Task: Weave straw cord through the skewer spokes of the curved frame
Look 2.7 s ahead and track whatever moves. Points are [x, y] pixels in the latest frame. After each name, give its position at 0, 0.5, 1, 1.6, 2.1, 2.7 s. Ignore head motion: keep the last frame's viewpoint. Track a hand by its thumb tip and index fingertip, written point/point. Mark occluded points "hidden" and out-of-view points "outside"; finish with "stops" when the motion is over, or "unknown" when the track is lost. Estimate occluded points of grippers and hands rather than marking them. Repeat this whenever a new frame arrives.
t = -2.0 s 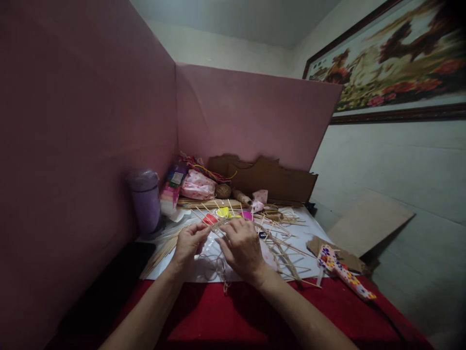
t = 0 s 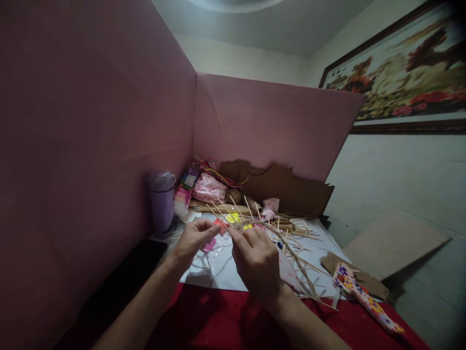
curved woven frame with skewer spokes: [277, 233] [283, 239] [282, 237] [284, 235] [284, 238] [287, 211]
thin straw cord: [218, 255] [197, 236] [216, 214] [239, 261] [229, 280] [237, 257]
left hand: [220, 225]/[215, 234] [214, 208]/[212, 202] [218, 201]/[214, 197] [245, 275]/[251, 281] [231, 227]/[232, 229] [253, 190]/[246, 196]
right hand: [236, 239]/[228, 228] [237, 247]/[227, 235] [236, 241]/[228, 228] [237, 239]/[230, 226] [236, 242]/[230, 231] [251, 232]/[248, 213]

